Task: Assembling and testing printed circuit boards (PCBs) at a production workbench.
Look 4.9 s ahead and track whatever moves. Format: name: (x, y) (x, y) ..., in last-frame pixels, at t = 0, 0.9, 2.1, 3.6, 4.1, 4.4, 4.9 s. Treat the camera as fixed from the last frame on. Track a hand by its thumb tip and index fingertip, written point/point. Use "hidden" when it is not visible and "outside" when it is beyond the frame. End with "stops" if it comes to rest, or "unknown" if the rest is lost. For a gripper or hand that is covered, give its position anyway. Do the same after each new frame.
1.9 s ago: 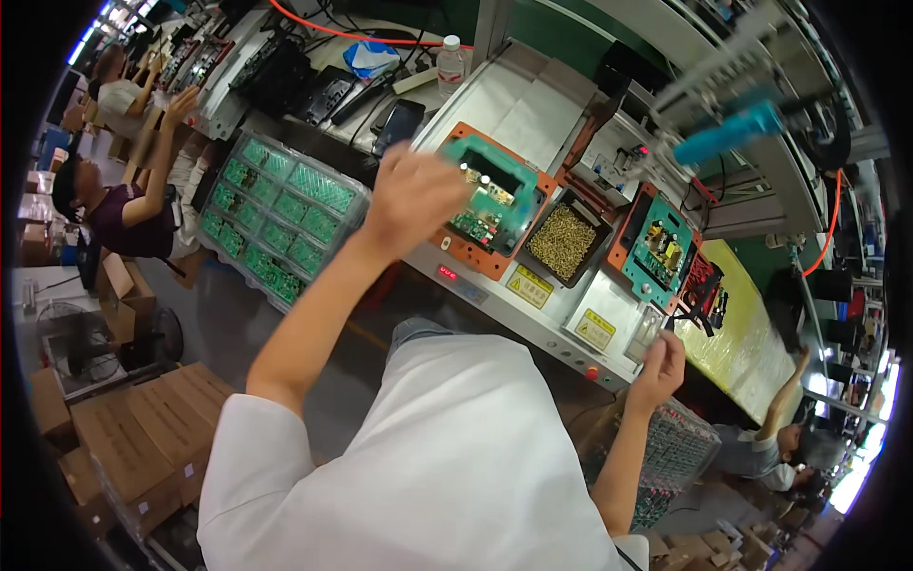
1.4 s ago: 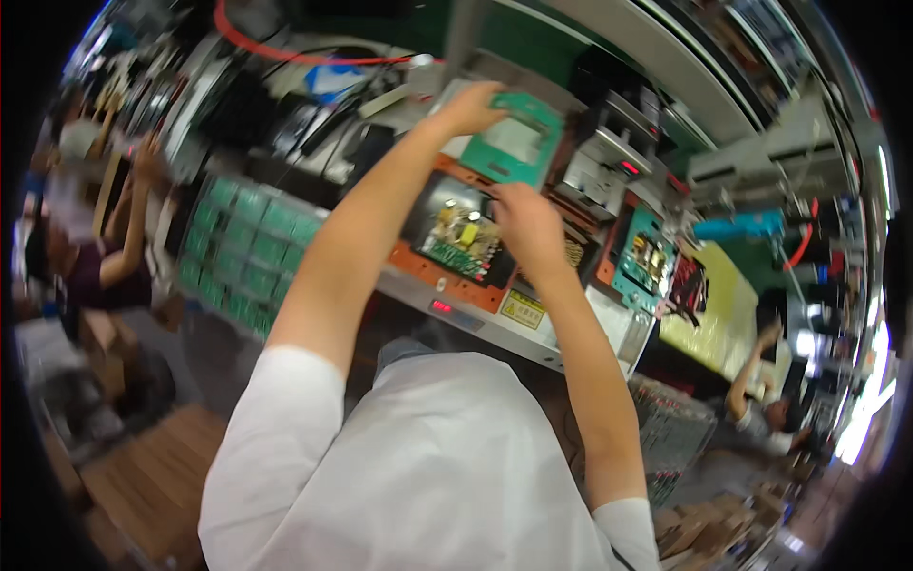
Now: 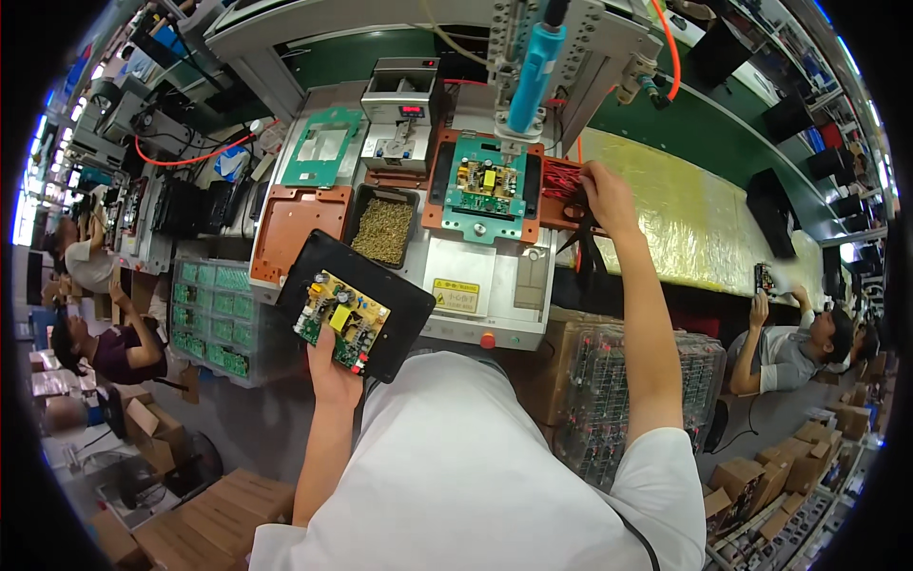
black housing with mounted circuit boards: (354, 307) (398, 235) (443, 255) (794, 177) stops
red connector wire: (576, 177) (546, 284) (527, 328) hidden hidden hidden hidden
black plastic housing: hidden hidden hidden (276, 201) (660, 198) (596, 265) (502, 225)
left hand: (325, 327)/(328, 295) (376, 269)/(369, 231) (442, 291)/(444, 261) (278, 236)/(257, 211) (455, 286)/(490, 242) (433, 318)/(460, 284) (428, 258)/(438, 235)
right hand: (584, 178)/(587, 175) (543, 294)/(544, 282) (528, 271)/(523, 271) (777, 365)/(773, 358) (760, 324)/(758, 316) (743, 320)/(740, 311) (724, 321)/(722, 311)

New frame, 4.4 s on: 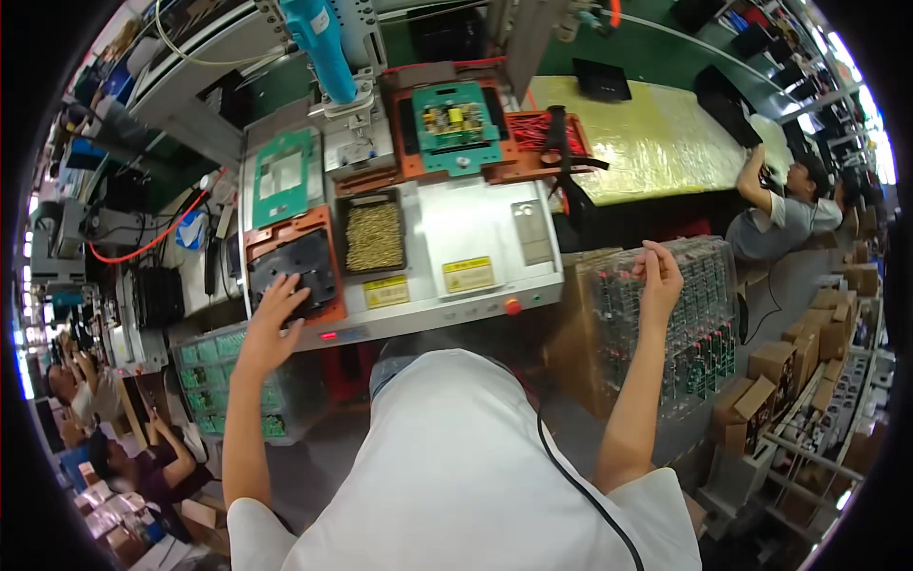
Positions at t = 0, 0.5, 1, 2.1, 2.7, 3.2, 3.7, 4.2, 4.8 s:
green fixture lid: (282, 176) (282, 176) (282, 176) (282, 176) (282, 176) (282, 176) (282, 176) (282, 176) (435, 193)
black plastic housing: (292, 273) (255, 257) (311, 232) (429, 202) stops
small green circuit board: hidden hidden hidden (775, 312) (737, 320) (642, 226) (428, 217) (445, 225) (434, 232)
left hand: (295, 324)/(304, 292) (291, 275)/(291, 255) (373, 240)/(367, 223) (206, 343)/(198, 339) (261, 220)/(262, 206) (606, 273)/(612, 229) (414, 224)/(419, 209) (428, 241)/(428, 219) (424, 234)/(414, 268)
right hand: (647, 247)/(643, 237) (631, 251)/(628, 240) (648, 175)/(641, 164) (714, 239)/(711, 229) (725, 327)/(738, 321) (653, 230)/(643, 209) (452, 213)/(444, 197) (468, 180)/(463, 151) (479, 194)/(463, 185)

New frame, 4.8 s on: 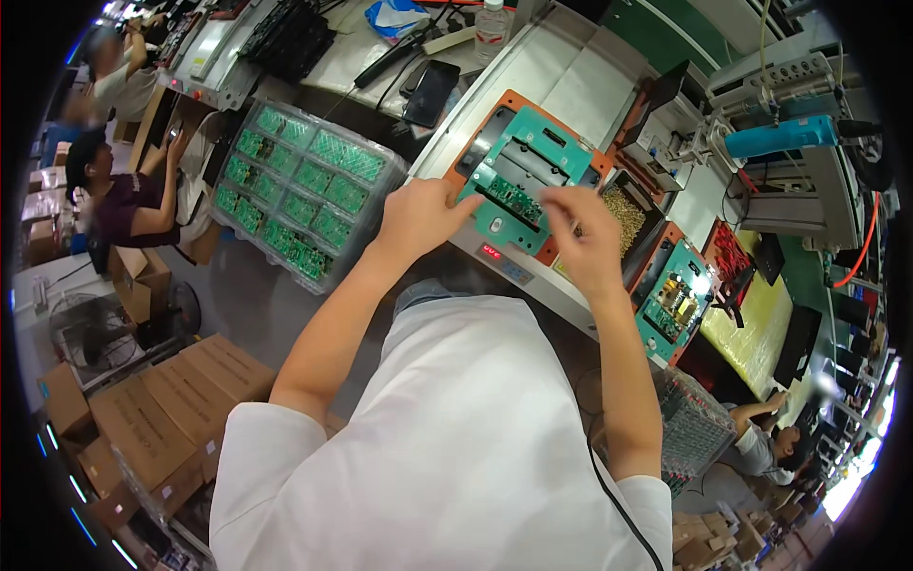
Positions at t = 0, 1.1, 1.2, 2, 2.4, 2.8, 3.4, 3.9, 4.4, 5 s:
yellow power supply board: hidden (394, 209) (422, 206) (522, 183) (495, 176) (489, 172) (508, 180) (505, 188) (502, 199) (520, 209)
left hand: (484, 196)/(452, 211) (345, 217)/(367, 204) (379, 205)/(406, 190) (499, 188)/(502, 163) (383, 227)/(370, 189) (388, 224)/(372, 186) (401, 225)/(386, 192) (395, 230)/(384, 199) (386, 244)/(373, 211) (392, 234)/(377, 201)
right hand: (552, 209)/(548, 192) (521, 261)/(528, 227) (511, 262)/(519, 224) (528, 208)/(546, 183) (557, 245)/(575, 216) (504, 204)/(512, 177) (521, 211)/(532, 188) (550, 254)/(559, 233) (515, 237)/(532, 210) (530, 250)/(543, 223)

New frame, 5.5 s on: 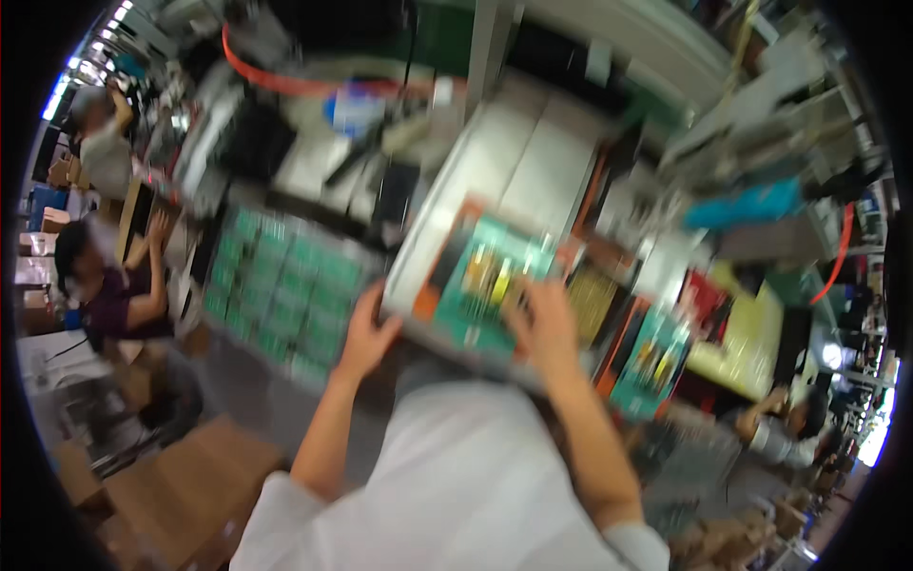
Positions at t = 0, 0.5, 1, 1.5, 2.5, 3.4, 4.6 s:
green fixture lid: (652, 364) (652, 364) (652, 364) (622, 345) (668, 275) (677, 222) (677, 222)
black housing with mounted circuit boards: (655, 363) (655, 363) (655, 363) (655, 363) (655, 363) (635, 290) (523, 298)
yellow power supply board: (495, 276) (542, 124) stops
left hand: (396, 321)/(382, 285) (410, 298)/(395, 263) (385, 282)/(370, 249) (345, 265)/(329, 236) (379, 273)/(371, 241) (512, 324)/(522, 308) (490, 310)/(503, 282)
right hand: (511, 312)/(524, 281) (558, 321)/(564, 298) (565, 340)/(570, 324) (619, 345)/(623, 343) (684, 257)/(697, 247) (664, 259)/(667, 256) (687, 286)/(687, 282)

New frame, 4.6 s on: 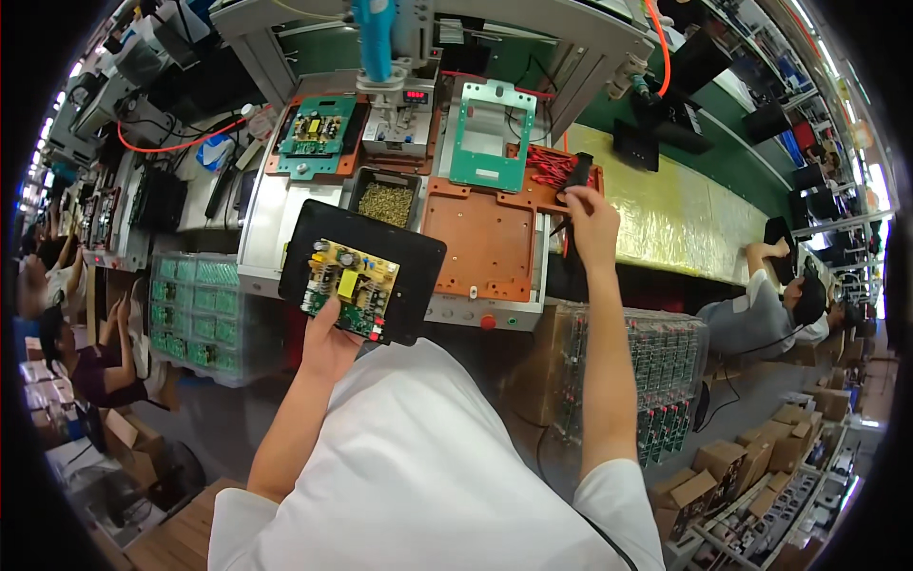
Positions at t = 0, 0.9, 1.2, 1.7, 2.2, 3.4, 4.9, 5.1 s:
black housing with mounted circuit boards: (359, 274) (330, 257) (355, 227) (343, 239) (356, 265) (732, 201) stops
red connector wire: (562, 190) (589, 124) (468, 223) (424, 232) (415, 238) hidden hidden hidden
left hand: (333, 297)/(348, 268) (329, 290)/(330, 260) (371, 269)/(362, 241) (370, 291)/(354, 259) (379, 305)/(370, 273) (412, 294)/(423, 274) (471, 266)/(498, 245) (478, 260)/(490, 239)
right hand: (569, 195)/(569, 191) (584, 131)/(595, 114) (478, 230)/(471, 222) (433, 235)/(434, 228) (422, 239)/(424, 237) (675, 250)/(665, 246) (694, 322)/(690, 316) (697, 379)/(696, 369)

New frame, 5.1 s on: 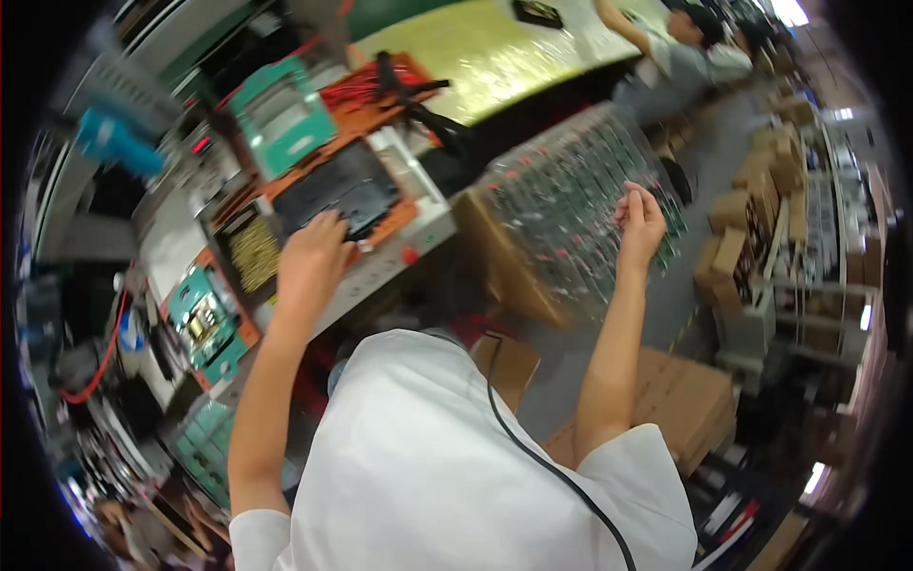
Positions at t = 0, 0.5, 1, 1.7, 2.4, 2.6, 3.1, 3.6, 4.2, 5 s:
green fixture lid: (282, 117) (282, 117) (282, 117) (282, 117) (361, 175) (350, 187) (449, 106) stops
small green circuit board: hidden (630, 219) (456, 223) (370, 200) (359, 198) (359, 198) (359, 198) (359, 198) hidden hidden
yellow power supply board: hidden hidden hidden hidden hidden hidden hidden hidden (254, 487) (454, 162)
left hand: (345, 246)/(340, 221) (332, 217)/(329, 194) (445, 250)/(433, 215) (368, 223)/(364, 208) (351, 205)/(377, 229) (378, 227)/(368, 252) (350, 240)/(358, 249) (176, 345)/(173, 347) (257, 484)/(250, 483) (431, 200)/(406, 179)
right hand: (634, 191)/(627, 183) (622, 224)/(627, 214) (484, 195)/(477, 195) (408, 194)/(396, 173) (407, 87)/(387, 96) (408, 192)/(393, 181) (438, 159)/(436, 149) (524, 84)/(521, 86) (537, 136)/(531, 135) (490, 168)/(476, 140)

